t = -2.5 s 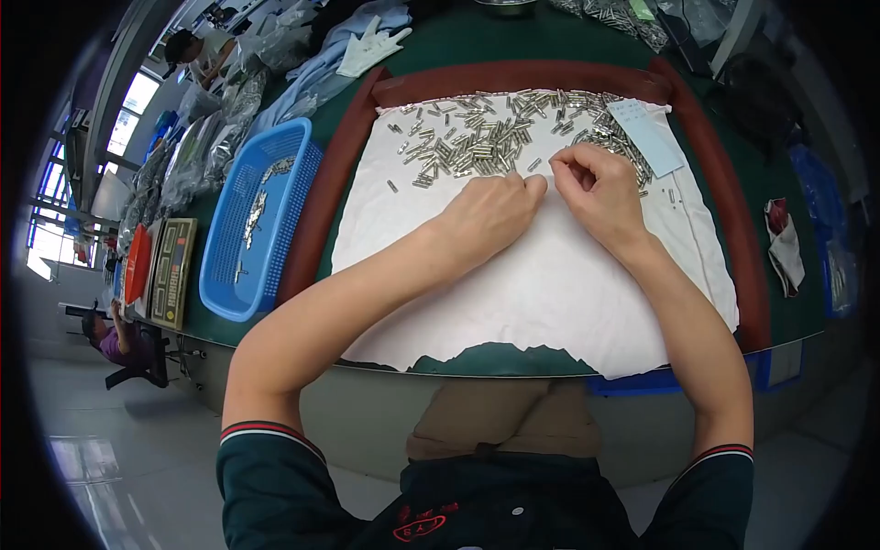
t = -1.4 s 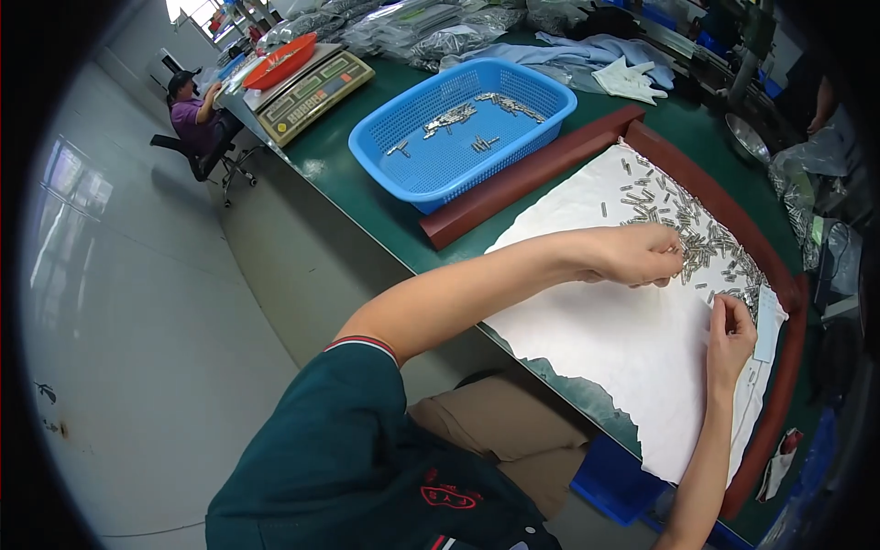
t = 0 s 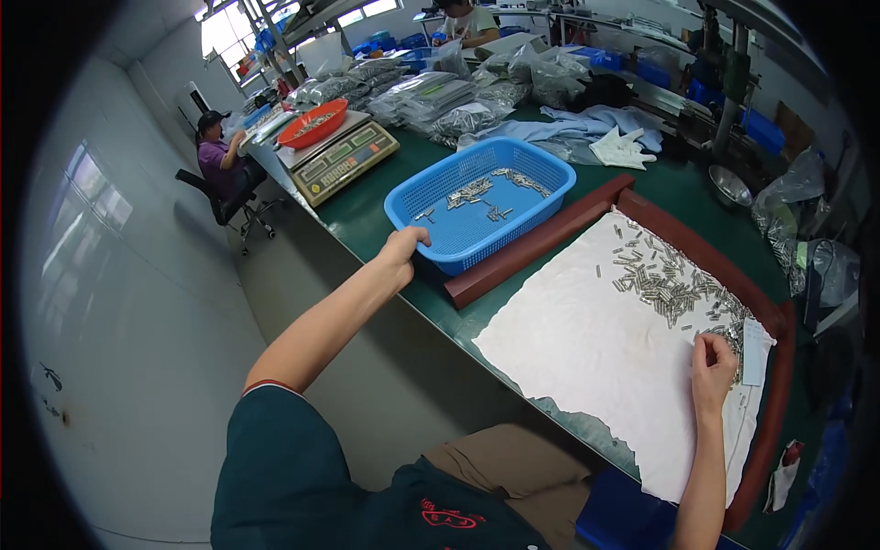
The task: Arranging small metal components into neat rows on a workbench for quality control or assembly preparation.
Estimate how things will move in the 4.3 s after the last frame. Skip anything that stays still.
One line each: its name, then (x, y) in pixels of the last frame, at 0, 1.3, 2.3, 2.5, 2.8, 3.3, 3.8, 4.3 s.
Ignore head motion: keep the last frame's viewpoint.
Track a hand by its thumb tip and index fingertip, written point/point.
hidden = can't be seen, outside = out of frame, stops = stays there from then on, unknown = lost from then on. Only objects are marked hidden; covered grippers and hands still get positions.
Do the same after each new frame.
blue plastic basket: (480, 202) (235, 113) (271, 69) (276, 68) (266, 72) (207, 157) (289, 263) (422, 228)
left hand: (424, 240)/(427, 231) (195, 106)/(193, 114) (263, 67)/(238, 49) (266, 68)/(243, 47) (253, 74)/(229, 56) (174, 206)/(164, 200) (234, 322)/(239, 313) (334, 276)/(347, 266)
right hand: (697, 342)/(694, 342) (717, 348)/(712, 351) (722, 362)/(718, 363) (723, 359)/(719, 361) (721, 354)/(718, 357) (719, 350)/(717, 349) (715, 347)/(717, 342) (719, 361)/(719, 358)

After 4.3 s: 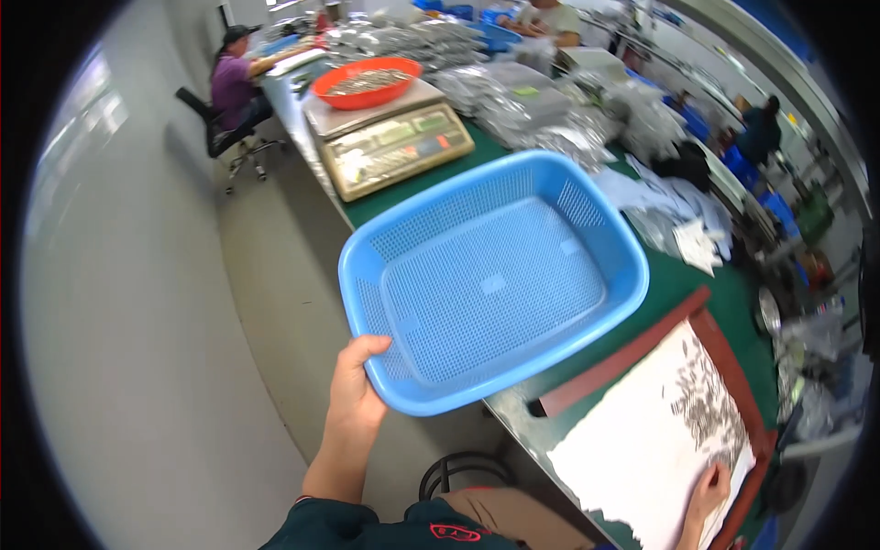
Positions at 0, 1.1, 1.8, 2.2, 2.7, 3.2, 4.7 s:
blue plastic basket: (492, 282) (601, 317) stops
long row of small metal pins: hidden hidden hidden (667, 459) (667, 471) (664, 474) (658, 485)
left hand: (378, 339)/(387, 313) (623, 416)/(643, 413) (659, 414)/(671, 411) (658, 444)/(669, 441) (653, 460)/(671, 455) (654, 458)/(670, 454) (667, 424)/(679, 417)
right hand: (713, 467)/(713, 464) (697, 455)/(696, 452) (679, 438)/(683, 431) (658, 474)/(663, 464) (666, 484)/(673, 479) (662, 479)/(664, 475) (680, 444)/(686, 442)

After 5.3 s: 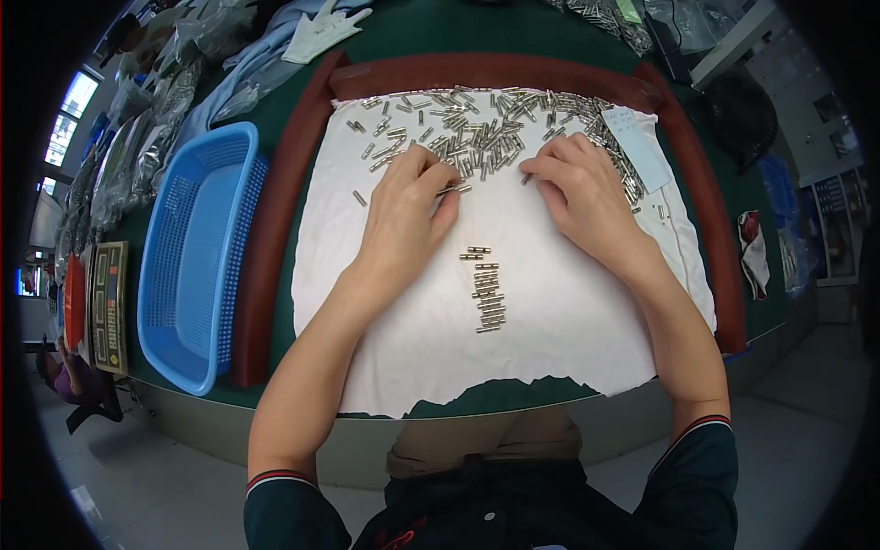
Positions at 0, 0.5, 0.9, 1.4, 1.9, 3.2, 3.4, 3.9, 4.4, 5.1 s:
short row of small metal pins: (455, 190) (467, 220) (473, 226) (474, 225) (476, 226) (476, 226) (475, 225) (474, 224) (476, 235) (476, 235)
left hand: (444, 193)/(445, 179) (454, 228)/(459, 212) (448, 240)/(454, 214) (453, 216)/(445, 206) (450, 216)/(444, 206) (446, 236)/(451, 214) (451, 244)/(449, 233) (443, 229)/(440, 222) (452, 232)/(458, 197) (440, 238)/(458, 201)
right hand: (540, 179)/(531, 173) (505, 176)/(495, 161) (495, 196)/(495, 184) (489, 209)/(484, 205) (474, 196)/(474, 189) (502, 241)/(503, 235) (498, 238)/(500, 236) (498, 220)/(502, 217) (504, 218)/(504, 205) (514, 226)/(501, 204)

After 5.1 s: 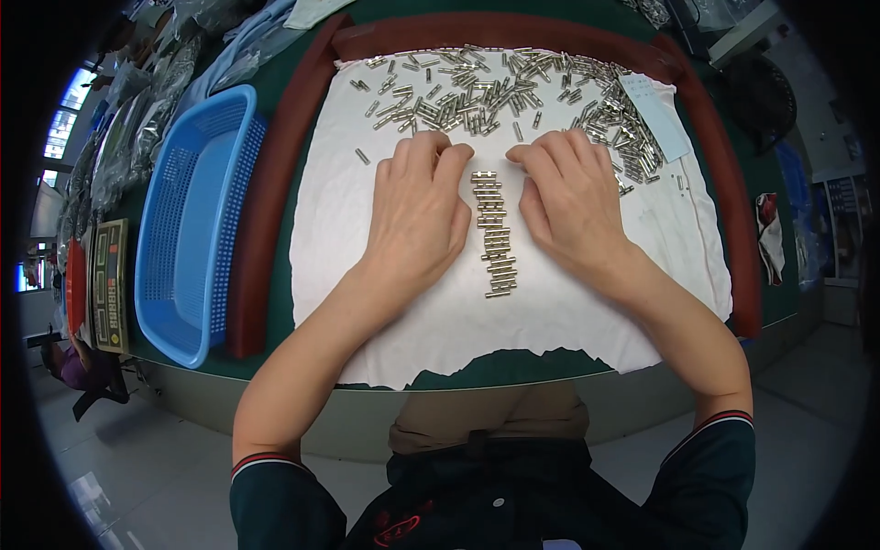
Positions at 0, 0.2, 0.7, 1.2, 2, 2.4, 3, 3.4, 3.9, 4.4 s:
left hand: (448, 197)/(468, 158) (458, 206)/(471, 161) (447, 198)/(464, 165) (461, 262)/(470, 237) (417, 406)/(368, 296) (417, 297)/(438, 274) (437, 321)/(493, 282) (438, 326)/(495, 294) (435, 316)/(490, 272) (436, 314)/(490, 268)
right hand: (527, 187)/(515, 162) (513, 190)/(501, 163) (517, 161)/(513, 142) (530, 226)/(508, 193) (599, 374)/(617, 285) (578, 270)/(575, 267) (550, 302)/(524, 280) (550, 312)/(522, 288) (549, 303)/(519, 269) (551, 298)/(518, 264)

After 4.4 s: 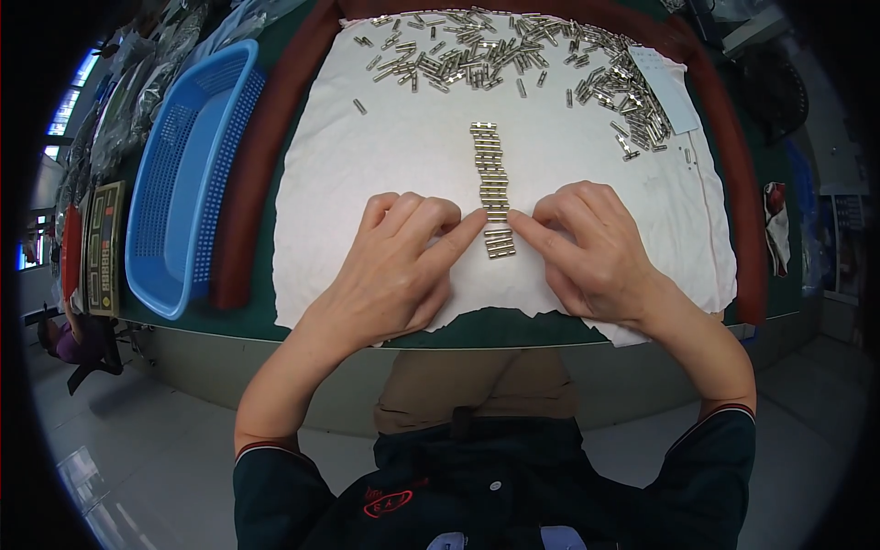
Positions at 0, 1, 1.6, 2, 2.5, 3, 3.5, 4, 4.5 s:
left hand: (426, 271)/(485, 223) (425, 257)/(478, 203) (424, 220)/(472, 185) (425, 228)/(484, 189) (417, 228)/(478, 200) (420, 225)/(478, 186) (412, 218)/(473, 162) (415, 220)/(480, 177) (412, 215)/(470, 157)
right hand: (549, 260)/(515, 221) (547, 252)/(513, 208) (561, 212)/(520, 178) (540, 218)/(511, 188) (546, 224)/(505, 188) (546, 218)/(507, 187) (551, 206)/(505, 164) (548, 207)/(503, 168) (550, 202)/(505, 153)

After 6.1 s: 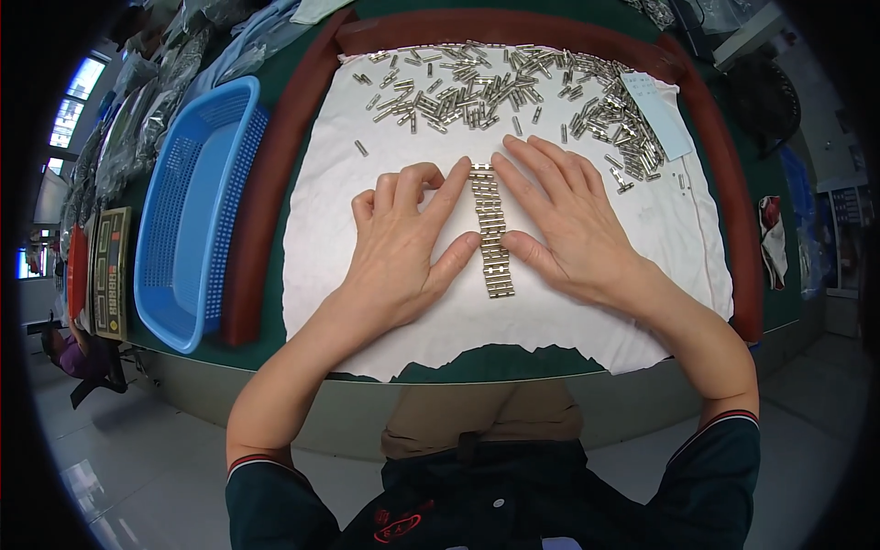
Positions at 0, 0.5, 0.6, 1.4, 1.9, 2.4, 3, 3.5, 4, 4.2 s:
long row of small metal pins: (495, 258) (494, 261) (494, 261) (496, 259) (495, 255) (505, 260) (484, 281) (173, 220) (223, 186) (223, 186)
left hand: (456, 237)/(462, 173) (454, 291)/(471, 256) (464, 299)/(472, 250) (467, 291)/(476, 229) (459, 273)/(469, 255) (457, 267)/(460, 263) (442, 284)/(442, 292) (177, 228)/(166, 225) (402, 212)/(405, 178) (462, 225)/(461, 163)
right hand: (504, 232)/(498, 173) (552, 199)/(541, 162) (552, 200)/(541, 163) (551, 198)/(545, 165) (549, 199)/(542, 172) (550, 203)/(541, 179) stops

